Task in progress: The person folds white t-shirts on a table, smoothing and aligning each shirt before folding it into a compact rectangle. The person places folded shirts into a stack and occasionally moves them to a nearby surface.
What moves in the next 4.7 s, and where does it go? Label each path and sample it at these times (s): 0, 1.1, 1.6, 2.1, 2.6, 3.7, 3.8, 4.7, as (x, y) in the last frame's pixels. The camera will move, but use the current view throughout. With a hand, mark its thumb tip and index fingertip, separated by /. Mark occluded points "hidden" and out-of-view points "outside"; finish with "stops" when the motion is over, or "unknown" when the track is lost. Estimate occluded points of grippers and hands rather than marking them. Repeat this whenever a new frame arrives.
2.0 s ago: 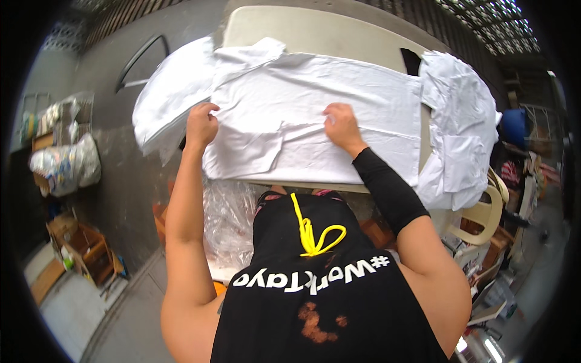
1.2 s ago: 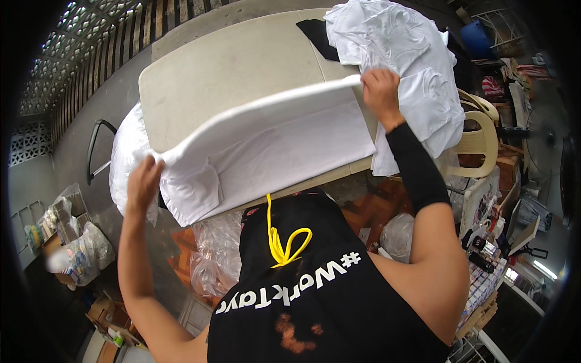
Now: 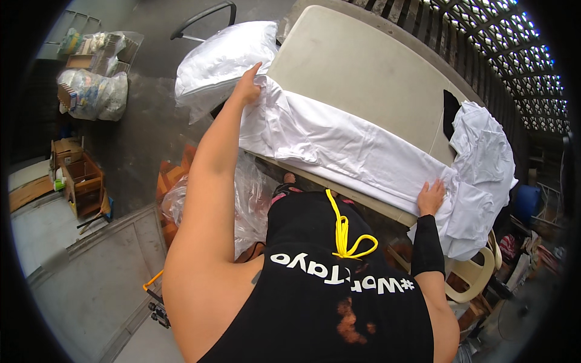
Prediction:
white t-shirt: (340, 145) (349, 144) (354, 150) (362, 153) (366, 158) (362, 157) (367, 156) (340, 137)
left hand: (256, 81)/(261, 70) (277, 105)/(269, 94) (323, 137)/(324, 119) (330, 143)/(338, 122) (388, 207)/(403, 181) (375, 153)/(378, 136) (366, 151)/(374, 138) (301, 115)/(311, 98)
right hand: (427, 184)/(441, 177) (322, 132)/(332, 123) (385, 155)/(399, 142) (433, 187)/(445, 189) (444, 196)/(450, 183) (419, 192)/(422, 173) (423, 197)/(427, 173) (367, 149)/(368, 147)

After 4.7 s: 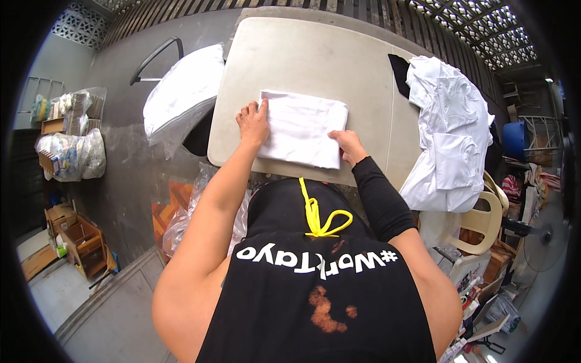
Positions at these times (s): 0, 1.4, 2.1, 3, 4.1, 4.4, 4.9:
white t-shirt: (301, 129) (364, 128) (362, 140) (468, 165) (478, 218) (463, 301) outside
left hand: (260, 119)/(264, 102) (311, 137)/(304, 140) (319, 143)/(325, 136) (434, 134)/(434, 135) (396, 162)/(394, 161) (397, 172)/(396, 169) (425, 240)/(425, 238)
right hand: (329, 132)/(331, 131) (367, 140)/(371, 138) (353, 177)/(350, 186) (458, 177)/(453, 175) (463, 208)/(461, 208) (450, 295)/(448, 295) outside

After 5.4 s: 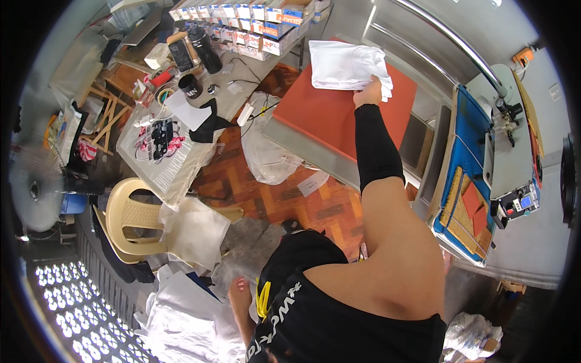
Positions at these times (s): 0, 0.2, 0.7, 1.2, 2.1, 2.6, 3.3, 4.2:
white t-shirt: (350, 67) (349, 65) (354, 61) (363, 68) stops
folded white t-shirt: (189, 301) (189, 301) (189, 301) (189, 301) (189, 301) (191, 307) (212, 293) (374, 141)
folded white t-shirt: (192, 361) (192, 361) (192, 361) (192, 361) (192, 361) outside outside (297, 99)
left hand: (246, 281)/(242, 277) (246, 282)/(243, 279) (259, 300)/(259, 299) (255, 298)/(257, 299) (227, 356)/(226, 355) outside/(211, 360) outside (269, 128)/(269, 121)
right hand: (374, 75)/(368, 74) (367, 74)/(371, 75) (389, 62)/(395, 62) (364, 80)/(364, 83) (228, 309)/(227, 305) (191, 308)/(191, 301) (216, 298)/(208, 293) (392, 162)/(386, 162)

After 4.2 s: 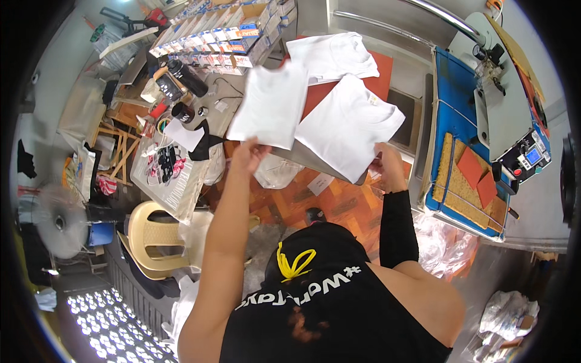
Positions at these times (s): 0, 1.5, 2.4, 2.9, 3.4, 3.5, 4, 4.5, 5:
folded white t-shirt: (350, 127) (337, 125) (337, 125) (337, 125) (337, 125) (337, 125) (346, 125) (338, 129) (340, 97)
folded white t-shirt: (270, 104) (277, 115) (277, 115) (276, 115) (277, 104) (278, 102) (285, 101) stops
left hand: (248, 137)/(248, 130) (267, 284)/(267, 286) (260, 226)/(261, 227) (249, 144)/(249, 145) (257, 157)/(255, 155) (271, 165)/(271, 164) (309, 153)/(311, 154) (283, 185)/(283, 182) (298, 318)/(303, 318)
right hand: (377, 144)/(371, 145) (355, 39)/(351, 42) (338, 47)/(342, 49) (286, 83)/(295, 79) (298, 83)/(298, 77) (306, 79)/(307, 75) (363, 97)/(368, 94) (327, 85)/(325, 76) (269, 221)/(266, 218)

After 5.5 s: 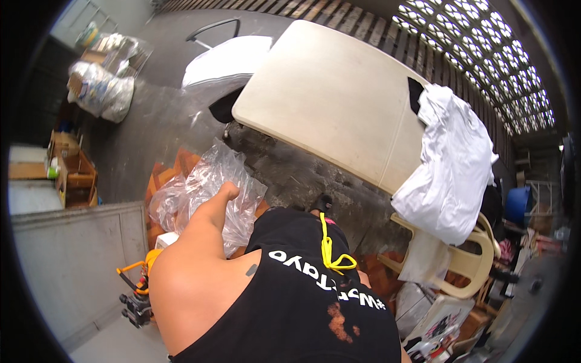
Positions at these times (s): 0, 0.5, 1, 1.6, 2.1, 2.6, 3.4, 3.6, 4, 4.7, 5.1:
thick stack of white t-shirts: (225, 62) (225, 62) (225, 62) (223, 58) (205, 18) (331, 76) (335, 80) (333, 77) (324, 78) (317, 80) (315, 78)
clear plastic bag: (223, 68) (223, 68) (223, 68) (219, 59) (204, 14) (326, 79) (330, 84) (328, 81) (314, 84) (305, 84) (304, 81)
left hand: (237, 191)/(234, 193) (232, 144)/(235, 148) (222, 83)/(228, 96) (205, 48)/(211, 50) outside/(188, 4) (286, 92)/(287, 82) (309, 122)/(308, 113) (313, 121)/(313, 115) (221, 142)/(220, 143) (247, 148)/(241, 143) (263, 111)/(266, 117)
right hand: (349, 271)/(349, 271) (365, 200)/(365, 201) (341, 195)/(340, 198) (327, 192)/(327, 195) (329, 106)/(325, 109) (340, 134)/(350, 129) (328, 138)/(337, 120) (329, 137)/(337, 120) (315, 139)/(317, 124) (318, 114)/(321, 117) (300, 111)/(303, 114)

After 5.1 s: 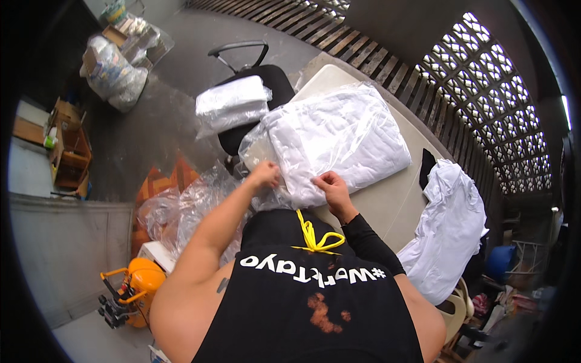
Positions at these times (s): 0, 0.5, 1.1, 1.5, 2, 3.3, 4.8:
thick stack of white t-shirts: (336, 143) (307, 148) (309, 153) (307, 148) (308, 150) (323, 143) (337, 146)
clear plastic bag: (325, 145) (304, 148) (309, 151) (307, 144) (307, 147) (377, 146) (186, 214)
left hand: (276, 162)/(277, 168) (258, 164)/(261, 168) (268, 180)/(263, 178) (268, 178)/(262, 180) (264, 175)/(262, 177) (278, 174)/(274, 153) (245, 192)/(244, 190)
right hand: (314, 178)/(317, 181) (318, 168)/(321, 163) (394, 173)/(395, 179) (394, 163)/(396, 171) (383, 164)/(389, 169) (267, 202)/(259, 195) (344, 181)/(354, 184)

